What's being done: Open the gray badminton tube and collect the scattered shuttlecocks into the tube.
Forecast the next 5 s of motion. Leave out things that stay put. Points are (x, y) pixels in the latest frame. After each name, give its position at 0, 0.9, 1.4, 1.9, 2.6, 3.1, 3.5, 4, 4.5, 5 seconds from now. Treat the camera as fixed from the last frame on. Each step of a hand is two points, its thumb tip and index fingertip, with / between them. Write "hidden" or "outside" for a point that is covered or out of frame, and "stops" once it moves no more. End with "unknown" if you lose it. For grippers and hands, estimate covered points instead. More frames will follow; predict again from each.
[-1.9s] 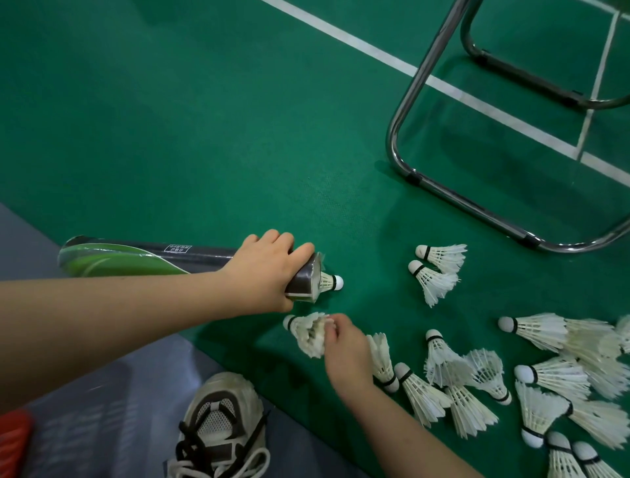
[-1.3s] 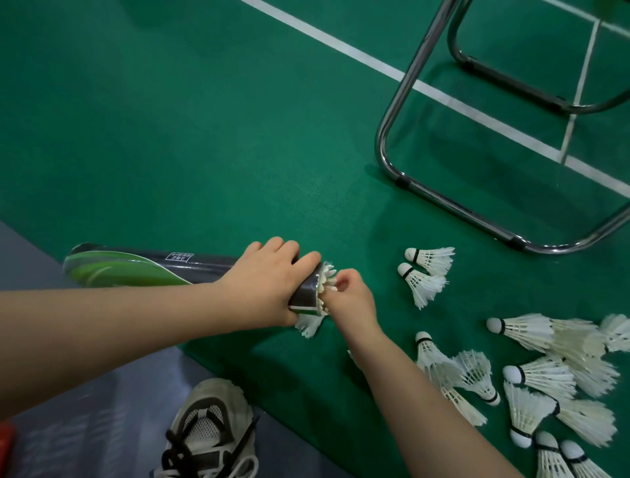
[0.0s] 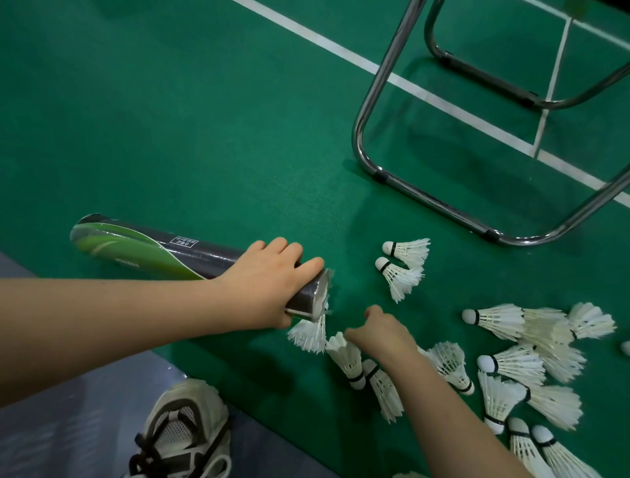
gray and green shuttlecock tube: (200, 261) (199, 257) (201, 256) (209, 279) (248, 292) (284, 318) (286, 320) (316, 325) (327, 342) (333, 335)
white feather shuttlecock: (346, 359) (373, 275) (329, 273) hidden hidden hidden hidden hidden hidden hidden
white feather shuttlecock: (384, 391) (384, 391) (384, 391) (384, 391) (384, 391) (401, 392) (436, 354) (451, 351) hidden hidden
left hand: (298, 309)/(322, 252) (298, 299)/(320, 242) (308, 299)/(326, 242) (270, 360)/(307, 296) (342, 363)/(368, 313) (383, 385)/(397, 328) (386, 378)/(400, 322) (413, 387)/(426, 318) (429, 413)/(448, 344) (441, 387)/(453, 318)
right hand: (349, 332)/(364, 321) (376, 279)/(370, 266) (325, 278)/(323, 282) (311, 341)/(284, 341) (435, 418)/(433, 418) (396, 389)/(398, 394) (458, 356)/(443, 355) (469, 357)/(447, 350) (423, 441)/(394, 397) (482, 367)/(480, 371)

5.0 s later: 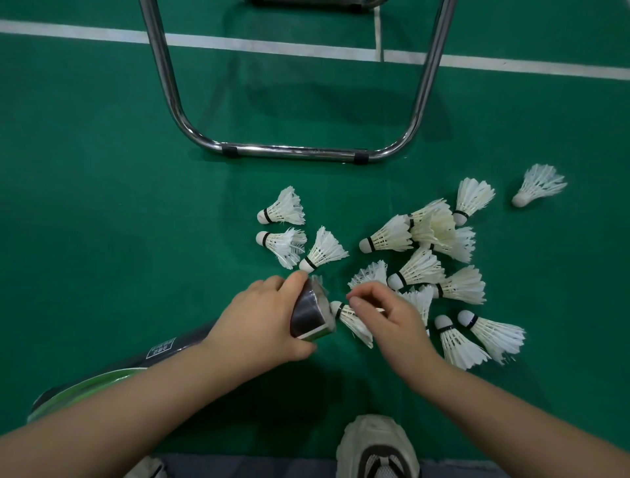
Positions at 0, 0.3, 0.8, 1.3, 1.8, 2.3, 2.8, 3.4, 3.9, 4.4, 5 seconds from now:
gray and green shuttlecock tube: (179, 349) (181, 346) (183, 346) (191, 347) (200, 348) (243, 339) (247, 337) (255, 329) (257, 319) (253, 311) (263, 315)
white feather shuttlecock: (354, 322) (354, 322) (353, 321) (356, 284) hidden hidden hidden hidden hidden hidden hidden
white feather shuttlecock: (435, 227) (435, 227) (435, 227) (435, 227) (435, 227) (435, 227) (435, 227) (427, 229) (421, 229) (390, 245) hidden
left hand: (321, 336)/(313, 265) (320, 332)/(308, 263) (320, 331)/(306, 266) (329, 325)/(317, 261) (346, 333)/(329, 266) (382, 322)/(371, 263) (382, 307)/(367, 248) (385, 305)/(373, 245) (384, 297)/(371, 233) (372, 291)/(357, 229) (390, 309)/(364, 256)
right hand: (347, 299)/(345, 304) (365, 305)/(376, 305) (358, 311)/(349, 307) (359, 279)/(362, 268) (331, 353)/(308, 323) (384, 278)/(372, 290) (439, 264)/(440, 242) (426, 236)/(437, 217) (446, 225)/(441, 233) (400, 255)/(391, 265) (399, 310)/(391, 306)

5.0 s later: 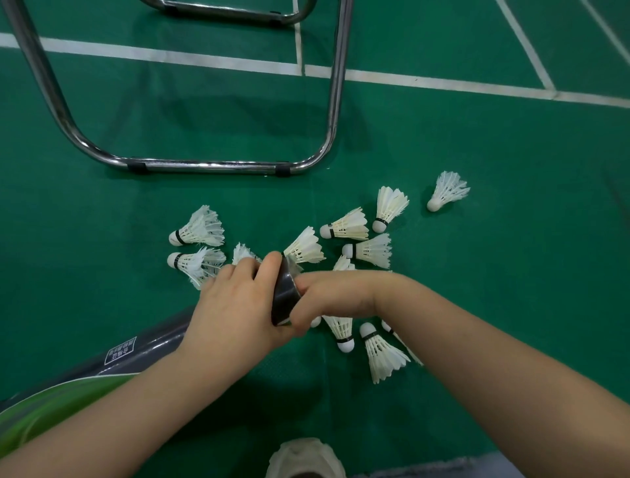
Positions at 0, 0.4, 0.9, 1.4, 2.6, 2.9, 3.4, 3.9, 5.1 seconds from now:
gray and green shuttlecock tube: (146, 351) (143, 342) (139, 337) (133, 335) (127, 339) (122, 337) (119, 334) (113, 339) (132, 338)
white feather shuttlecock: (305, 247) (305, 247) (305, 247) (305, 247) (305, 247) (305, 247) (301, 234) (286, 236) hidden
left hand: (295, 326)/(270, 272) (293, 302)/(273, 239) (286, 288)/(262, 227) (283, 286)/(259, 222) (280, 293)/(259, 239) (280, 289)/(256, 231) (278, 284)/(250, 222) (274, 287)/(247, 222) (283, 301)/(266, 244)
right hand: (295, 328)/(289, 325) (303, 239)/(304, 256) (343, 217)/(363, 196) (350, 202)/(349, 206) (269, 248)/(271, 269) (318, 252)/(324, 236) (312, 223)/(314, 244) (309, 225)/(297, 249) (345, 224)/(334, 238)

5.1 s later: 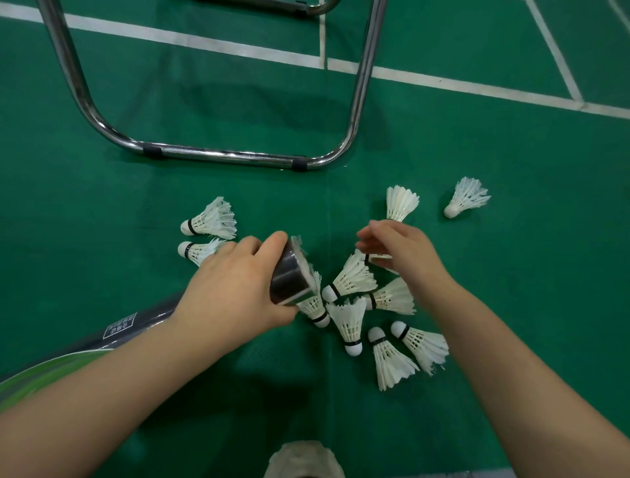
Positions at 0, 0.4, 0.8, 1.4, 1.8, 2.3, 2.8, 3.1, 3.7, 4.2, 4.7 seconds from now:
gray and green shuttlecock tube: (148, 327) (157, 326) (163, 328) (149, 326) (155, 324) (166, 330) (184, 336) (199, 335) (215, 351) (223, 349) (232, 347)
white feather shuttlecock: (348, 324) (348, 324) (348, 324) (348, 332) (310, 290) stops
white feather shuttlecock: (350, 279) (350, 279) (355, 272) (343, 255) stops
white feather shuttlecock: (392, 298) (392, 298) (392, 298) (392, 298) (393, 293) (393, 288) (383, 283) (424, 307) hidden hidden hidden
left hand: (301, 300)/(287, 240) (306, 305)/(291, 242) (308, 308)/(293, 247) (295, 298)/(278, 236) (298, 300)/(277, 239) (309, 312)/(291, 248) (327, 321)/(314, 259) (346, 317)/(334, 254) (356, 354)/(356, 288) (360, 365)/(371, 301) (358, 367)/(368, 301)
right hand: (367, 225)/(355, 238) (354, 272)/(362, 263) (366, 256)/(363, 261) (342, 321)/(344, 311) (359, 278)/(358, 257) (395, 279)/(389, 284) (359, 272)/(344, 274) (368, 328)/(319, 298) (368, 343)/(352, 333) (398, 359)/(394, 377) (395, 359)/(391, 372)

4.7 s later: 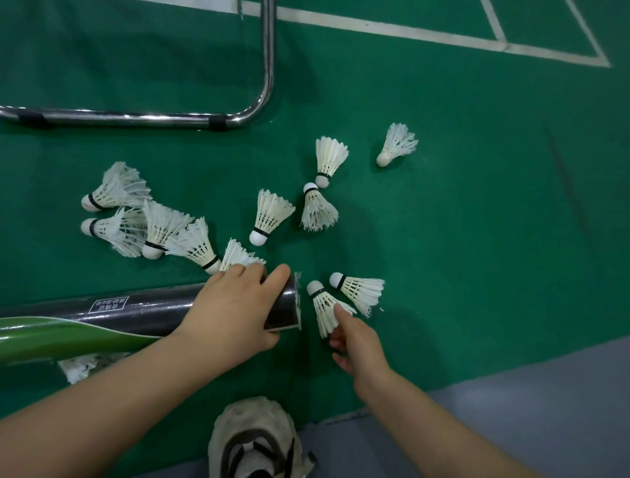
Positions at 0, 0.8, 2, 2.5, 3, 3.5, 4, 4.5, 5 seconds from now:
gray and green shuttlecock tube: (146, 319) (151, 316) (170, 304) (179, 305) (176, 304) (162, 290) (152, 278) (152, 283) (151, 284)
white feather shuttlecock: (328, 309) (316, 289) hidden hidden hidden hidden hidden hidden hidden
white feather shuttlecock: (358, 292) (358, 292) (358, 292) (360, 287) (354, 258) (334, 247) stops
white feather shuttlecock: (329, 160) (329, 160) (329, 160) (329, 160) (329, 160) (329, 160) (324, 167) (331, 173) (330, 219)
left hand: (289, 320)/(293, 255) (295, 314)/(299, 251) (310, 300)/(309, 236) (318, 298)/(317, 233) (317, 297)/(315, 231) (314, 279)/(311, 213) (306, 258)/(298, 196) stops
right hand: (332, 308)/(330, 321) (307, 330)/(283, 296) (372, 273)/(381, 266) (369, 281)/(366, 290) (374, 256)/(365, 269) (356, 155)/(361, 142) (320, 145)/(327, 154) (353, 146)/(339, 153) (346, 196)/(337, 203)

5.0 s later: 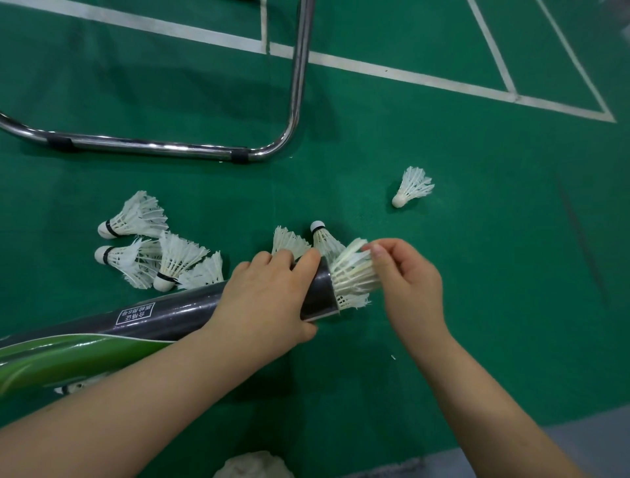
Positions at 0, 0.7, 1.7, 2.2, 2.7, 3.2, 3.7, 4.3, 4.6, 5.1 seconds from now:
gray and green shuttlecock tube: (165, 326) (92, 325) outside outside outside outside outside outside outside outside
left hand: (325, 310)/(320, 240) (269, 309)/(254, 206) unknown
right hand: (371, 246)/(363, 254) (266, 321)/(239, 294) unknown

